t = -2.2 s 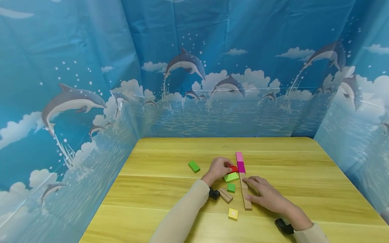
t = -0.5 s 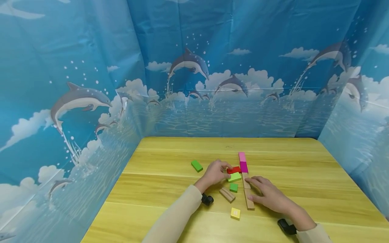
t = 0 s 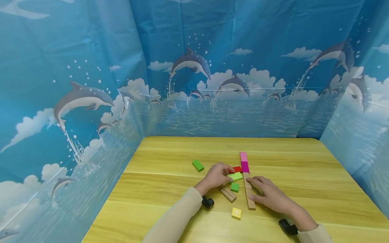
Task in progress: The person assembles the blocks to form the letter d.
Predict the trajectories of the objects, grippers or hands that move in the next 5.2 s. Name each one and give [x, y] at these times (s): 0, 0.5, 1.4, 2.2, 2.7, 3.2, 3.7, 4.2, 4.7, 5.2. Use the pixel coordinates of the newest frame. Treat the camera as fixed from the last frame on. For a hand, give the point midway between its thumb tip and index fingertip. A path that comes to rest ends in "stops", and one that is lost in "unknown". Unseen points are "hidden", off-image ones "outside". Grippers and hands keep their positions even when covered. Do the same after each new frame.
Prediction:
lime green rectangular block: [235, 177] [235, 177] [236, 179] [235, 176] [231, 174] [226, 173] [222, 173] stops
left hand: [240, 176] [239, 177] [241, 179] [238, 175] [235, 173] [230, 172] stops

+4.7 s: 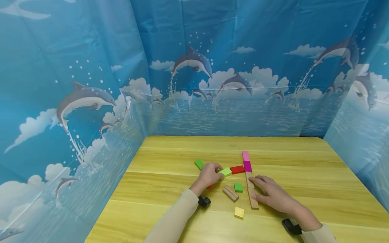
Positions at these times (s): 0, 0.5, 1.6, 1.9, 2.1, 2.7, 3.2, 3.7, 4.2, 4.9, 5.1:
green rectangular block: [199, 164] [199, 164] [199, 164] [199, 164] [200, 165] [200, 164] [201, 163] [203, 163] [205, 165] [210, 172] [212, 174]
left hand: [230, 172] [230, 172] [213, 160] [209, 160] [207, 160] [208, 162] [209, 162] [210, 162] [211, 163] [217, 169] [218, 171]

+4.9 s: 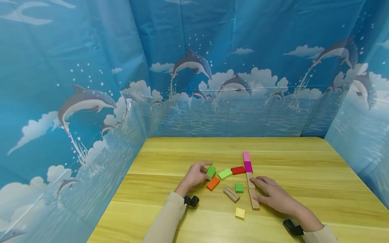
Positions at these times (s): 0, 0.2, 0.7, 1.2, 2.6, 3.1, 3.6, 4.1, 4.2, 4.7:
green rectangular block: [210, 173] [213, 175] [215, 178] [214, 181] stops
left hand: [217, 170] [218, 172] [221, 175] [220, 178] [221, 179] [222, 180] [221, 179] [225, 178] [227, 180] [231, 186]

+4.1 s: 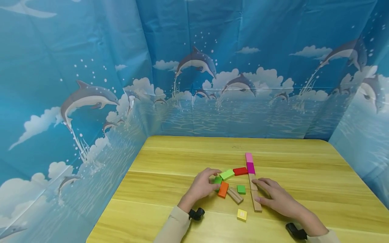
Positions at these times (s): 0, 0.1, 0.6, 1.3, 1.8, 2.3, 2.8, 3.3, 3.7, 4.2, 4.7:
orange rectangular block: [223, 190] [223, 190] [224, 190] [224, 190] [224, 189] [224, 188] [221, 187] [218, 190] [217, 194] [216, 198] [215, 200]
left hand: [227, 179] [229, 180] [233, 187] [233, 193] [234, 190] [233, 187] [231, 186] [227, 188] [227, 192] [226, 197] [224, 200]

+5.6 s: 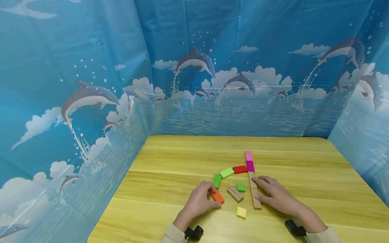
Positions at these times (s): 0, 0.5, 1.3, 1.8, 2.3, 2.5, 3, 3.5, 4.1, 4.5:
left hand: [224, 199] [224, 197] [221, 184] [222, 185] [222, 188] stops
right hand: [258, 186] [258, 186] [259, 184] [257, 181] [248, 185] [245, 186] [235, 188] [236, 191] [235, 192] [232, 191]

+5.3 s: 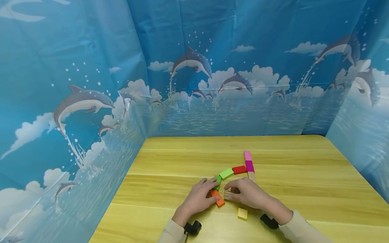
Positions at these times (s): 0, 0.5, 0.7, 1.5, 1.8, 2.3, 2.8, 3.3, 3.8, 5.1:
ridged natural wood block: [231, 196] [229, 199] [228, 203] [231, 209] stops
right hand: [232, 193] [232, 197] [232, 202] [233, 207] [232, 208] [233, 212] [234, 212] [234, 208] [239, 197] [249, 216]

